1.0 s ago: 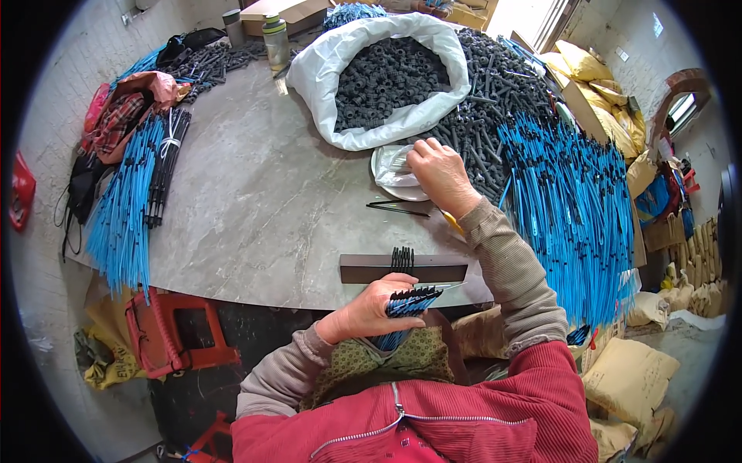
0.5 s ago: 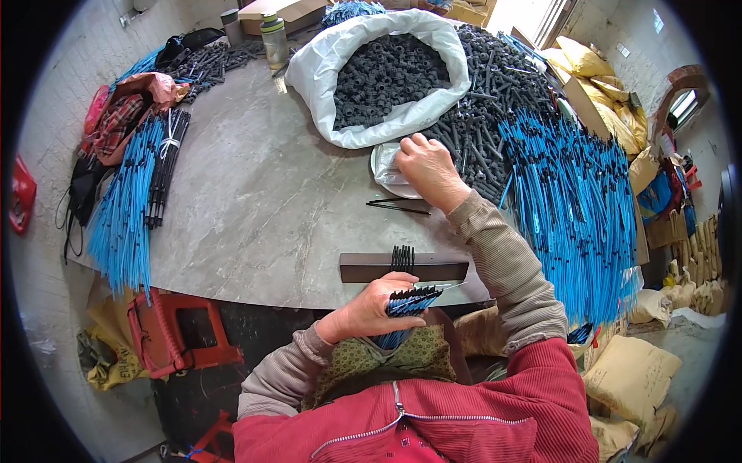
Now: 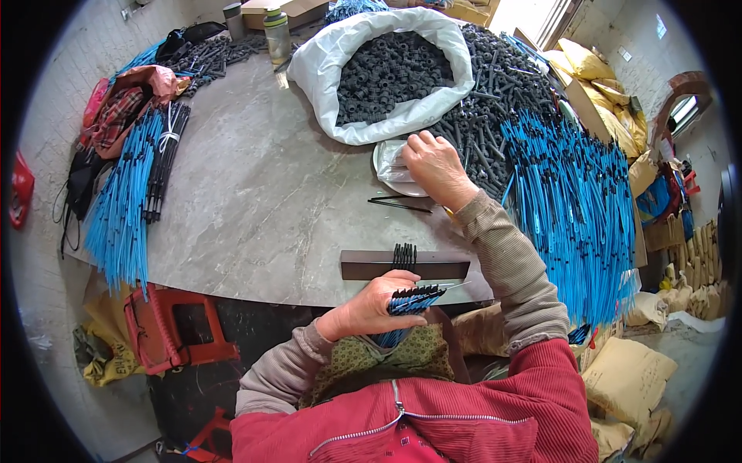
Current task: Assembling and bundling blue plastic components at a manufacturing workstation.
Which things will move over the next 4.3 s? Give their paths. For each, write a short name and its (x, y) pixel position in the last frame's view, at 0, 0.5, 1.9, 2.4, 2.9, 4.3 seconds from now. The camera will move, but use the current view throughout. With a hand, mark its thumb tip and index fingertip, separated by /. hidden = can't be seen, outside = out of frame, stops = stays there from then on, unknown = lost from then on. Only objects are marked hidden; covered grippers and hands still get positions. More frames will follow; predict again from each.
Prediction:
thin metal wire: hidden hidden (424, 250) (422, 251) (420, 251) (403, 245)
right hand: (414, 163)/(414, 159) (437, 197)/(431, 188) (435, 255)/(434, 250) unknown

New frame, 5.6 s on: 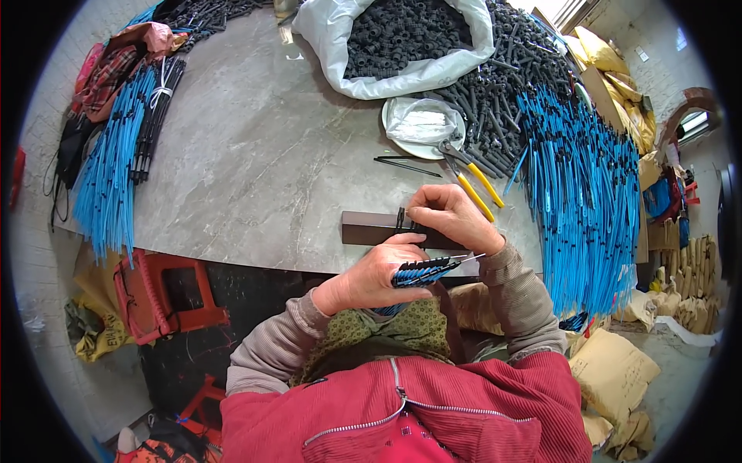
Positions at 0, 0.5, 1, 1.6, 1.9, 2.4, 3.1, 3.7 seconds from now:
bundle of blue and black ribs: (415, 272) (417, 272) (419, 272) (422, 271) (421, 271) (420, 272) (421, 266) (404, 290)
left hand: (428, 295)/(430, 281) (428, 295)/(430, 281) (429, 295)/(433, 278) (428, 295)/(433, 277) (427, 296)/(432, 278) (427, 296)/(432, 277) (429, 293)/(432, 275) (423, 314)/(429, 297)
right hand: (412, 214)/(413, 219) (412, 210)/(415, 214) (409, 209)/(413, 213) (406, 210)/(408, 215) (408, 209)/(410, 215) (410, 209)/(413, 216) (429, 210)/(412, 190) (426, 241)/(409, 220)

